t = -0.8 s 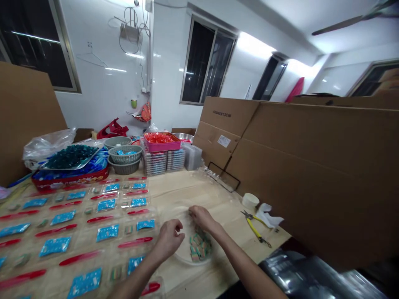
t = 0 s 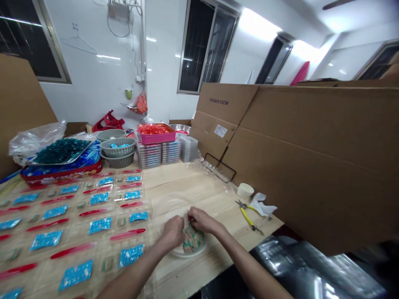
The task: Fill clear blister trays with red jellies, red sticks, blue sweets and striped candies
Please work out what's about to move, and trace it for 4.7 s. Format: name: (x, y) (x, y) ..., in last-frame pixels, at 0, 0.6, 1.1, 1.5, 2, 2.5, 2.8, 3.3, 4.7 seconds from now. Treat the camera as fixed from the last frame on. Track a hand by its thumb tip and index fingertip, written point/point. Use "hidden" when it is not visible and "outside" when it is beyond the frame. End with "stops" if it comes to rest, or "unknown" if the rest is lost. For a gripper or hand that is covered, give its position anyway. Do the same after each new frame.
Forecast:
small bunch of striped candies: hidden hidden (190, 224) (173, 210) stops
left hand: (181, 232)/(183, 229) (176, 224)/(179, 224) (177, 224)/(179, 214) (169, 213)/(173, 213) (169, 213)/(173, 213) (170, 214)/(174, 211) (170, 215)/(173, 212) (170, 214)/(174, 212) (174, 210)/(170, 204)
right hand: (196, 224)/(189, 224) (195, 233)/(186, 232) (192, 228)/(187, 224) (176, 215)/(174, 213) (180, 207)/(177, 206) (181, 216)/(174, 212) (181, 214)/(176, 212) (180, 213)/(175, 211) (174, 209)/(174, 207)

